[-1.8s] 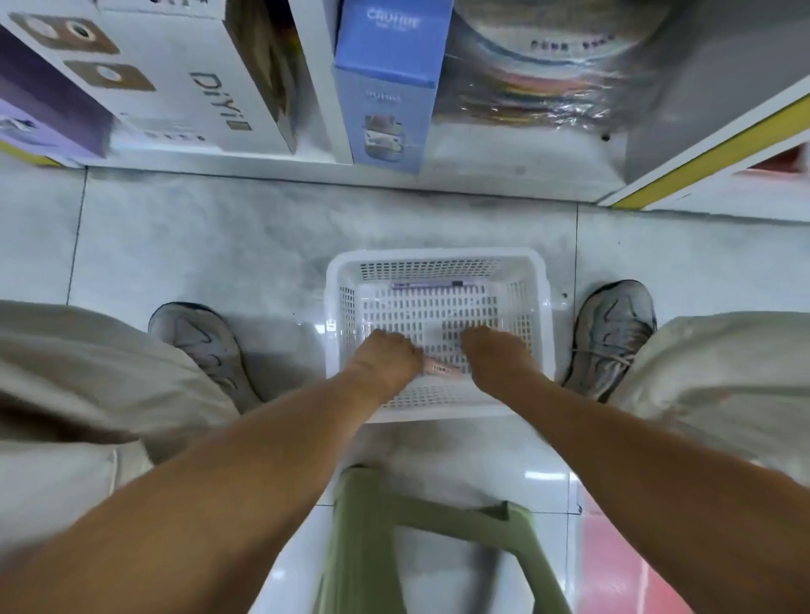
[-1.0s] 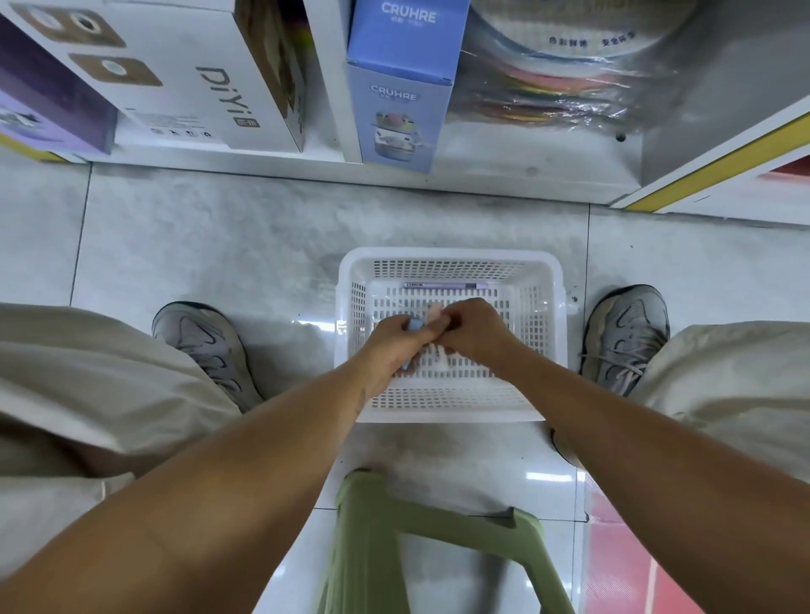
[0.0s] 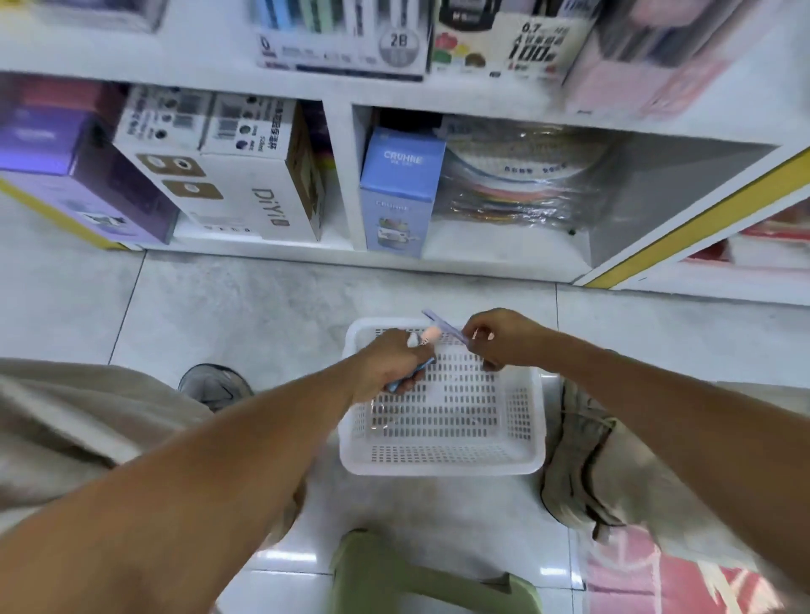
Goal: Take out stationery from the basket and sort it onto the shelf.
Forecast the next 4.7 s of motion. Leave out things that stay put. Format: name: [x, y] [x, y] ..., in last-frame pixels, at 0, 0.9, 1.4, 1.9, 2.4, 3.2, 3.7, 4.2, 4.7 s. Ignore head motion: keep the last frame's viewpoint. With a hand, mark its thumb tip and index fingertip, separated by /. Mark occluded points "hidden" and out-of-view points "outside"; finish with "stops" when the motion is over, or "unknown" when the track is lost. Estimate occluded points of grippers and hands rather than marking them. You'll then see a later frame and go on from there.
purple pen: [447, 328] outside outside outside hidden hidden hidden hidden hidden
blue pencil lead case: [409, 375] outside outside outside outside outside outside outside hidden
pink pencil lead case: [429, 335] outside outside outside outside outside outside outside outside
left hand: [433, 345]/[428, 364] outside outside outside outside outside outside outside outside
right hand: [471, 344]/[468, 347] outside outside outside outside outside outside outside outside

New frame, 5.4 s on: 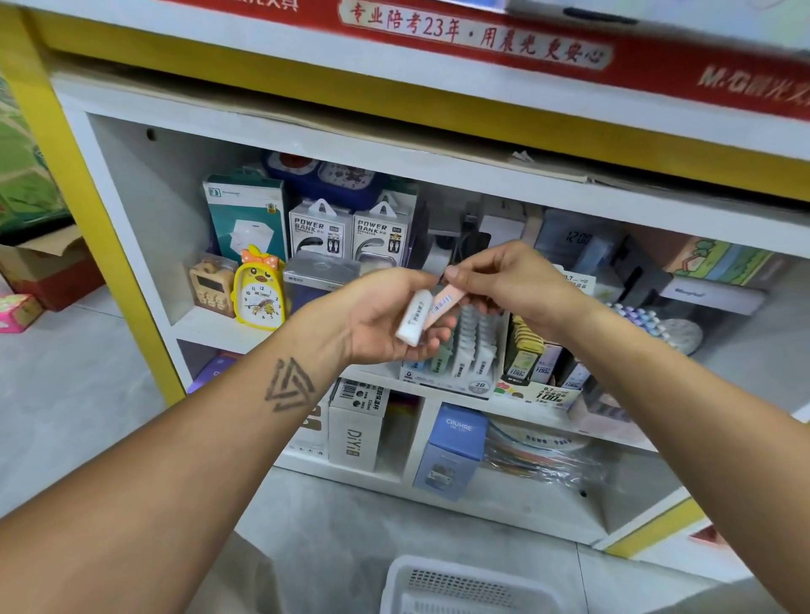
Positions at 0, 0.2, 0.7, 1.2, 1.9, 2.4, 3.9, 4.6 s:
pink pencil lead case: [442, 305] [459, 301] [492, 300] [507, 345] [491, 350] [488, 375] [483, 368] [483, 368]
white pencil lead case: [414, 317] [441, 319] [425, 311] [433, 327] [431, 329] [436, 340] [467, 358] [464, 361]
left hand: [441, 287]/[465, 314] [453, 283]/[472, 311] [463, 322]/[461, 317] [454, 297]/[467, 331] [444, 308]/[463, 333] [456, 320]/[460, 330] [437, 365]/[473, 333] [436, 367]/[469, 337]
right hand: [447, 274]/[444, 286] [460, 283]/[462, 284] [518, 309]/[514, 288] [519, 327]/[516, 315] [512, 329]/[510, 322] [496, 358]/[488, 363] [507, 290]/[492, 285] [501, 292]/[480, 288]

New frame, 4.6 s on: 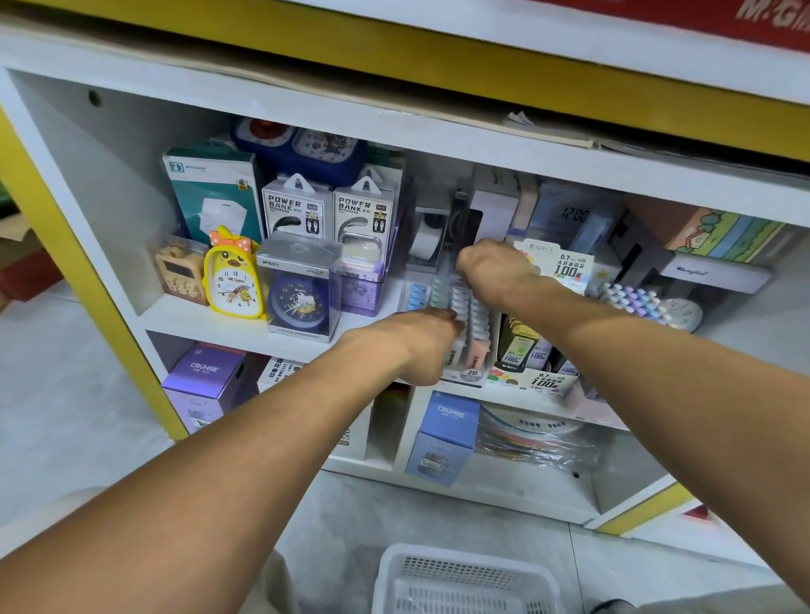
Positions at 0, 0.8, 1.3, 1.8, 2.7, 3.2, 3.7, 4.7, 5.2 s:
yellow pencil lead case: hidden hidden hidden hidden [552, 282] [525, 294] hidden hidden hidden
left hand: [426, 355]/[461, 322] [418, 336]/[434, 310] [410, 358]/[435, 301] [430, 360]/[464, 309] [475, 322]/[493, 292] [505, 326]/[517, 281] [533, 338]/[534, 285] [570, 308]/[552, 291] [594, 332]/[581, 295]
right hand: [494, 274]/[473, 270] [458, 311]/[455, 284] [457, 368]/[446, 302] [537, 367]/[525, 297] [572, 269]/[570, 256] [553, 308]/[531, 309] [571, 302]/[544, 287] [629, 286]/[625, 302] [599, 319]/[612, 284]

